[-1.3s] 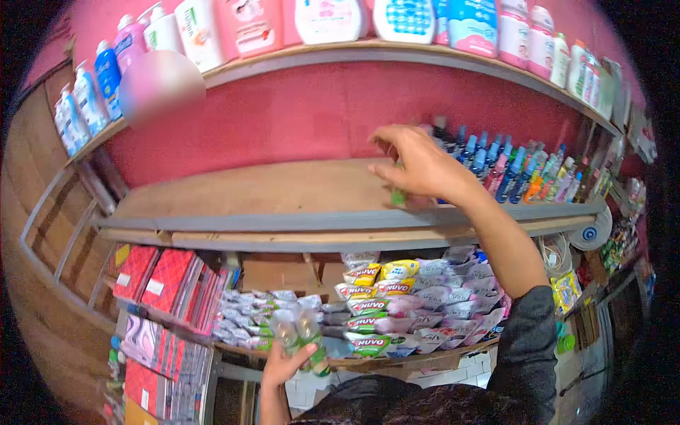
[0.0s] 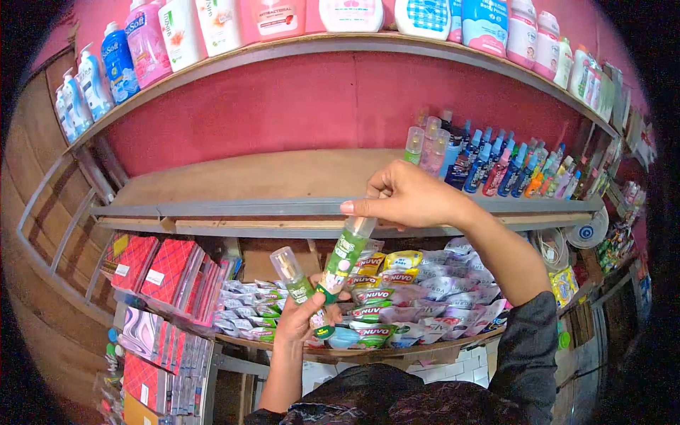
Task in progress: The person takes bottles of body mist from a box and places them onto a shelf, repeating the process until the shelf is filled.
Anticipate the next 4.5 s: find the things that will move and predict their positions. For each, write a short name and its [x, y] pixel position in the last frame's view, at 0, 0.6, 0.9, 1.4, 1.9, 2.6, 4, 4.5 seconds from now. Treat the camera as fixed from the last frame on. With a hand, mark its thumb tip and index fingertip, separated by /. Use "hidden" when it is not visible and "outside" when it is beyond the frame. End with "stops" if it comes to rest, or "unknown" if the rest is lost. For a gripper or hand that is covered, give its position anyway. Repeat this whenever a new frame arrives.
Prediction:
green body mist bottle with clear cap: [344, 255] [355, 209] [348, 205] [345, 205] [367, 137] [401, 144] stops
green body mist bottle with clear cap: [301, 290] [307, 259] [302, 257] [302, 257] [282, 274] [272, 311] [273, 317] [283, 297]
left hand: [315, 294]/[330, 277] [328, 256]/[339, 241] [322, 252]/[331, 236] [325, 249]/[330, 235] [304, 265]/[303, 252] [290, 304]/[292, 298] [293, 309]/[296, 303] [310, 298]/[304, 289]
right hand: [353, 212]/[382, 219] [374, 149]/[389, 163] [381, 143]/[384, 150] [357, 161]/[360, 165] [383, 111]/[379, 103] [397, 118]/[412, 115] [410, 123]/[415, 120] [375, 116]/[384, 105]

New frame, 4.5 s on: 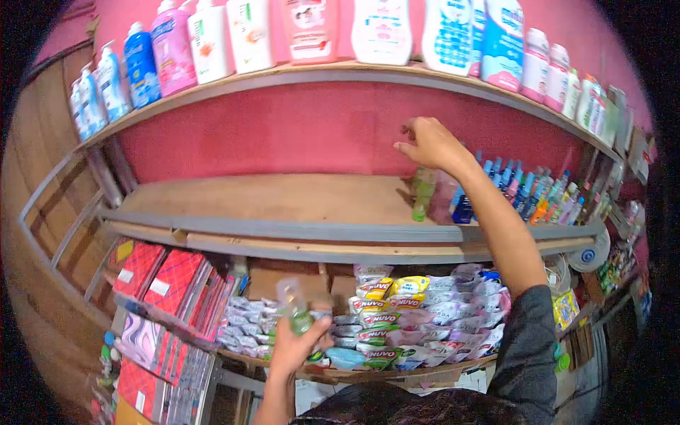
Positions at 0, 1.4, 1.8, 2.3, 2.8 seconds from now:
green body mist bottle with clear cap: [300, 318] [353, 228] [396, 137] [413, 159] [414, 164]
left hand: [327, 320]/[321, 311] [334, 284]/[341, 265] [325, 321]/[325, 306] [313, 338]/[311, 326] [315, 338]/[313, 324]
right hand: [397, 147]/[405, 136] [365, 184]/[364, 185] [407, 118]/[416, 114] [413, 137]/[419, 132] [414, 147]/[417, 139]

